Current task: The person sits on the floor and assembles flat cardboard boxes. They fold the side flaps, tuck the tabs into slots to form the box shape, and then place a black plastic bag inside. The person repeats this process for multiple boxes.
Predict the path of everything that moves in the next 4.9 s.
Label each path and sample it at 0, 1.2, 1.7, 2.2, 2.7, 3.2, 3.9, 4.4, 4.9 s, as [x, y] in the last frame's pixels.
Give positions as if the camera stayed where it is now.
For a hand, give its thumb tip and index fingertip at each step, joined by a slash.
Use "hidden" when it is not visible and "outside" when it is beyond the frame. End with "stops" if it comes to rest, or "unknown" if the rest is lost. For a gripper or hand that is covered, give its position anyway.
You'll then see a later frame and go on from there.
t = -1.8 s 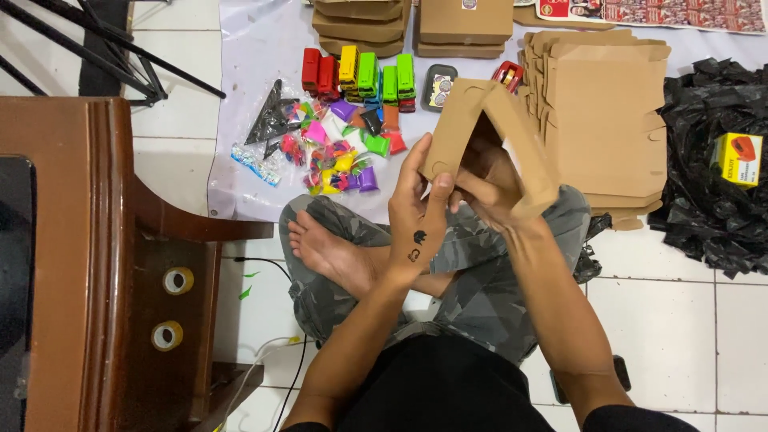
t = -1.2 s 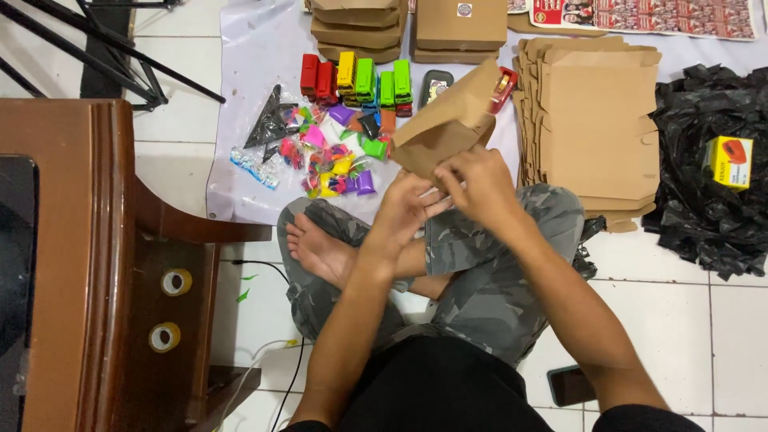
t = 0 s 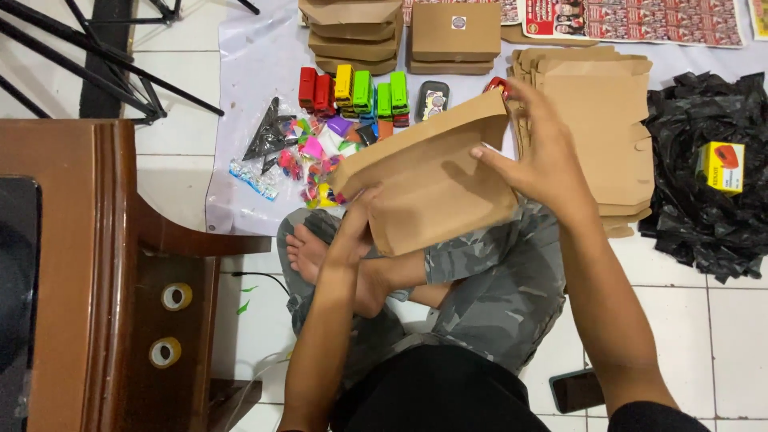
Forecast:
brown cardboard clamshell box: [432, 178] [447, 195] [416, 178] [449, 159] [435, 189] [441, 150] [446, 163] [450, 165] [441, 174]
left hand: [374, 186]/[383, 188] [362, 180]/[325, 145] [356, 179]/[352, 163] [388, 191]/[393, 179] [396, 190]/[396, 185] [404, 178]/[402, 169] [407, 180]/[405, 176] [406, 185]/[407, 189] [410, 189]/[411, 187]
right hand: [479, 148]/[511, 83] [516, 115]/[519, 123] [515, 185]/[500, 190] [402, 163]/[403, 183] [415, 181]/[411, 187] [417, 173]/[416, 179] [424, 178]/[422, 183] [427, 180]/[421, 184] [423, 190]/[414, 185]

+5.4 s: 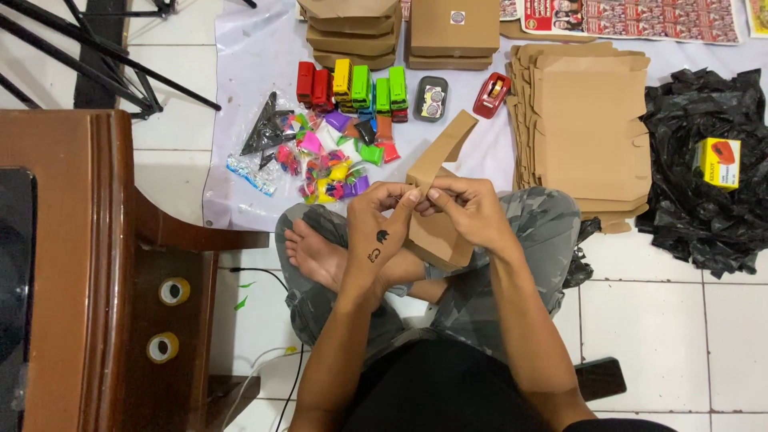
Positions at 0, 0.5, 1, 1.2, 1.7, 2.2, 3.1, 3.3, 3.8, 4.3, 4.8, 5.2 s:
brown cardboard clamshell box: [438, 192] [442, 193] [425, 199] [429, 204] [423, 187] [448, 188] [443, 194] [445, 188] [423, 175] [393, 169] [421, 164] [429, 156]
left hand: [415, 192]/[415, 194] [424, 196]/[418, 194] [441, 200]/[408, 155] [430, 196]/[412, 157] [405, 191]/[393, 153] [391, 199]/[376, 165] [396, 204]/[382, 169] [394, 203]/[379, 165] [392, 205]/[366, 164] [326, 221]/[305, 181] [324, 214]/[321, 175] [355, 205]/[348, 179]
right hand: [431, 192]/[420, 187] [424, 194]/[421, 185] [425, 204]/[418, 192] [421, 204]/[412, 193] [411, 203]/[405, 197] [407, 209]/[397, 201] [403, 209]/[392, 213] [407, 212]/[402, 202] [398, 211]/[390, 222] [357, 226]/[355, 222] [354, 228]/[344, 228] [370, 242]/[374, 241]

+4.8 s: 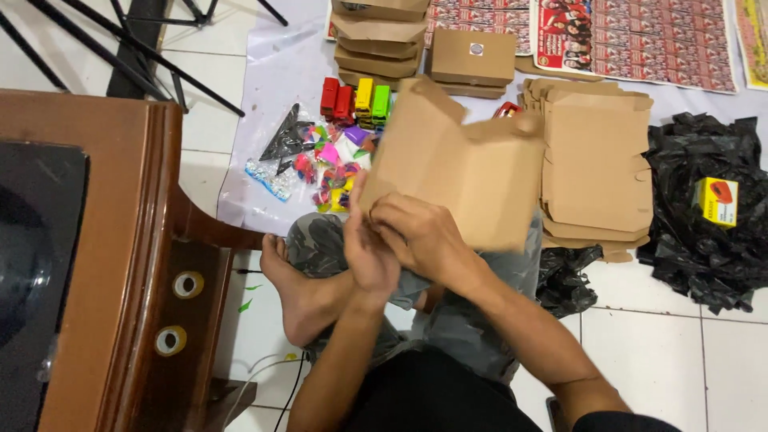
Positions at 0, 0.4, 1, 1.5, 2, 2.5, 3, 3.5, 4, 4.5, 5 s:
brown cardboard clamshell box: [454, 168] [459, 163] [472, 154] [490, 185] [507, 173] [611, 143] [593, 154] [608, 141] stops
black plastic bag: [566, 281] [566, 281] [566, 281] [566, 281] [566, 281] [566, 281] [566, 281] [566, 281] [593, 294] [750, 320] [591, 223]
left hand: [352, 208]/[351, 173] [378, 206]/[371, 181] [395, 199]/[378, 169] [408, 203]/[403, 165] [440, 190]/[405, 138] [451, 216]/[439, 182] [459, 226]/[452, 205] [456, 230]/[447, 208] [459, 247]/[446, 213] [476, 261]/[458, 216] [466, 182]/[485, 168]
right hand: [381, 224]/[372, 223] [391, 242]/[394, 242] [416, 240]/[421, 228] [540, 197]/[540, 193] [548, 224]/[544, 219] [608, 201]/[604, 208] [582, 197]/[573, 214] [596, 219]/[600, 226] [534, 340]/[549, 321] [663, 304]/[669, 292] [558, 288]/[561, 298]

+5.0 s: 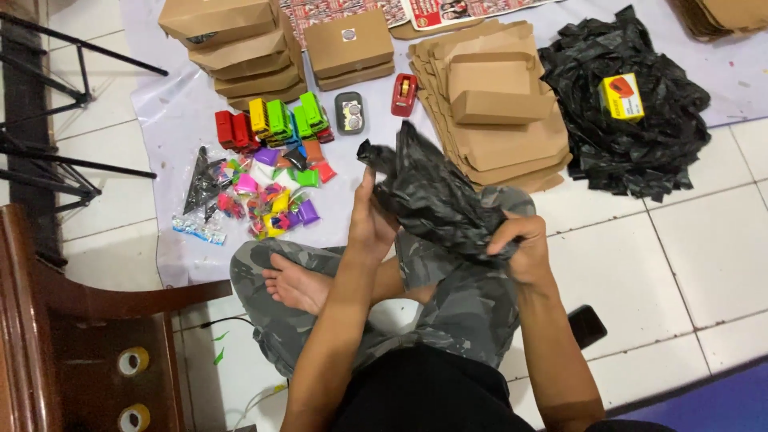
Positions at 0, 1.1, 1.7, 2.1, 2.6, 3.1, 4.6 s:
black plastic bag: [434, 198] [336, 180] [321, 181] [376, 150] [378, 157] [385, 172] [384, 190]
left hand: [366, 177]/[387, 154] [315, 166]/[324, 187] [275, 178]/[275, 194] [357, 216]/[355, 196] [383, 198]/[342, 172] [366, 194]/[368, 180] [316, 185]/[296, 176]
right hand: [487, 246]/[495, 252] [378, 178]/[372, 137] [390, 163]/[420, 171] [415, 178]/[431, 124] [409, 161]/[413, 144] [424, 176]/[411, 174] [422, 173]/[410, 165]

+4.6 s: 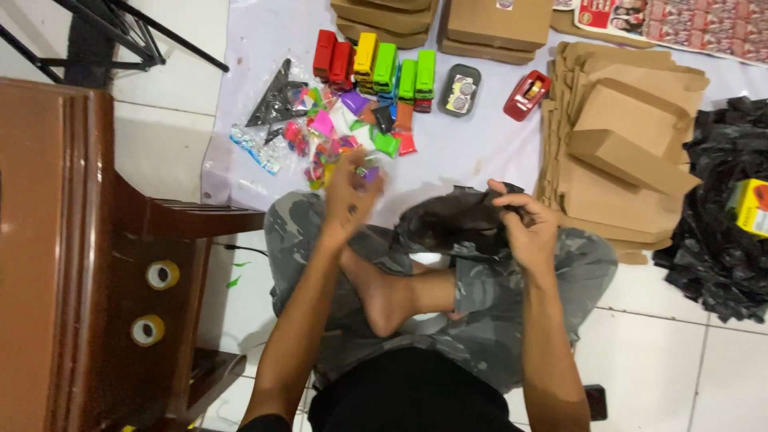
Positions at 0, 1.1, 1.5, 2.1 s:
black plastic bag: [456, 223] [471, 203] [470, 206] [440, 226]
black toy plane in clear packet: [272, 108] [239, 100] [244, 83] [387, 116]
left hand: [379, 171]/[362, 151] [254, 115]/[245, 119] [258, 94]/[262, 101] [420, 172]/[418, 149]
right hand: [499, 213]/[492, 200] [515, 200]/[518, 172] [511, 200]/[513, 175] [445, 180]/[457, 147]

